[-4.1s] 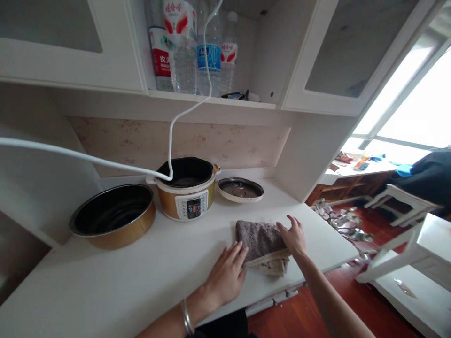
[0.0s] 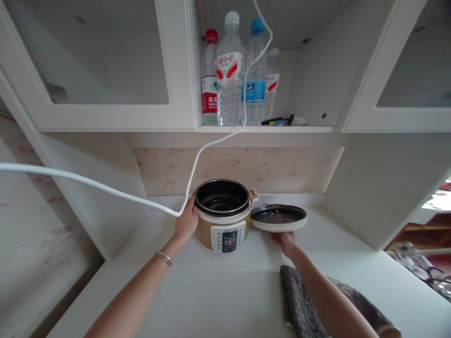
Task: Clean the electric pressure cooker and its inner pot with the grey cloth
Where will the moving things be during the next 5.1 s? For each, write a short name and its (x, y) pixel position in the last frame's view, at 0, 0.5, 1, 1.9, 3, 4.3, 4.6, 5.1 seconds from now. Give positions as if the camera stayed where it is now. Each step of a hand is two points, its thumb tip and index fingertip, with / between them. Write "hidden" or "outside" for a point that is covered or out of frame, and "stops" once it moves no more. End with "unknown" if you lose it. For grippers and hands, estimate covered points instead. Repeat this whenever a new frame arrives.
white and brown cooker lid: (278, 218) (283, 218) (287, 219) (264, 189) (218, 197) stops
grey cloth: (317, 305) (317, 305) (317, 305) (317, 305) (317, 305) (317, 305) (317, 305) (327, 308)
left hand: (195, 205)/(197, 194) (194, 207)/(197, 195) (193, 207)/(195, 196) (189, 205)/(188, 200) (188, 203)/(190, 198) unknown

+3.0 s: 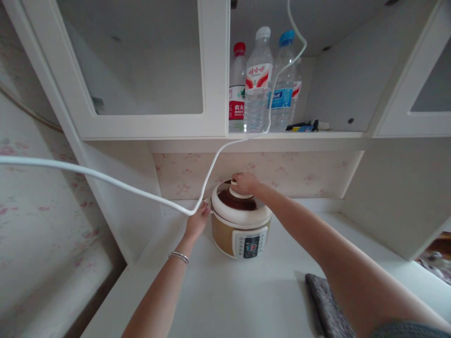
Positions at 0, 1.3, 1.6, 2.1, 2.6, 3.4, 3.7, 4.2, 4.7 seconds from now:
grey cloth: (326, 308) (326, 308) (326, 308) (368, 323) (285, 188) (262, 197) (254, 199) (247, 200) (224, 194)
right hand: (232, 185)/(234, 181) (237, 199)/(230, 191) (307, 279)/(292, 257) outside/(353, 307) (297, 191)/(296, 179) (266, 217)/(259, 202) (248, 213)/(237, 204) (266, 238)/(255, 226) (272, 282)/(263, 275)

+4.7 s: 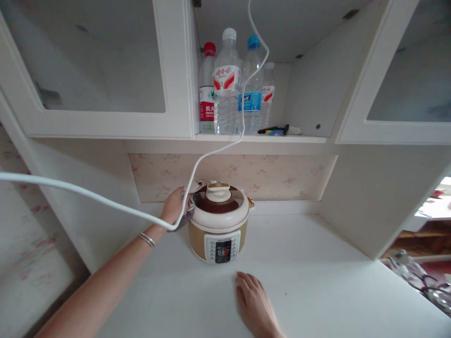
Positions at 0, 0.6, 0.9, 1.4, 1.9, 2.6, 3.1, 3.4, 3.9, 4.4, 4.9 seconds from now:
grey cloth: (190, 198) (225, 188) (223, 202) (204, 186) (237, 184) (206, 197) (216, 161) (248, 195) (191, 193) (207, 199) (225, 205)
left hand: (189, 194)/(190, 192) (244, 203)/(245, 201) (217, 223)/(228, 213) (209, 179)/(209, 178) (246, 197)/(245, 197) (195, 209)/(196, 200) (214, 156)/(209, 156) (251, 208)/(250, 206) (188, 200)/(186, 196) unknown

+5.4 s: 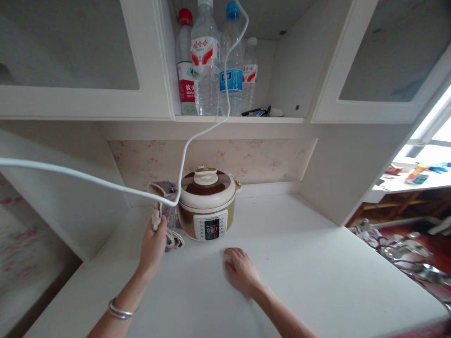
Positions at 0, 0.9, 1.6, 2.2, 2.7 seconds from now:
white and brown cooker lid: (206, 186) (206, 186) (205, 188) (240, 186) hidden
gold and white pressure cooker body: (207, 215) (207, 215) (205, 216) (238, 215) hidden
grey cloth: (166, 212) (289, 277) (321, 281) (323, 284) (323, 284)
left hand: (163, 220)/(164, 217) (233, 247)/(238, 239) (180, 198)/(184, 198) (214, 201)/(218, 200) unknown
right hand: (228, 264)/(224, 255) (299, 267)/(290, 268) (315, 307)/(316, 289) (289, 315)/(282, 302) (289, 315)/(282, 304)

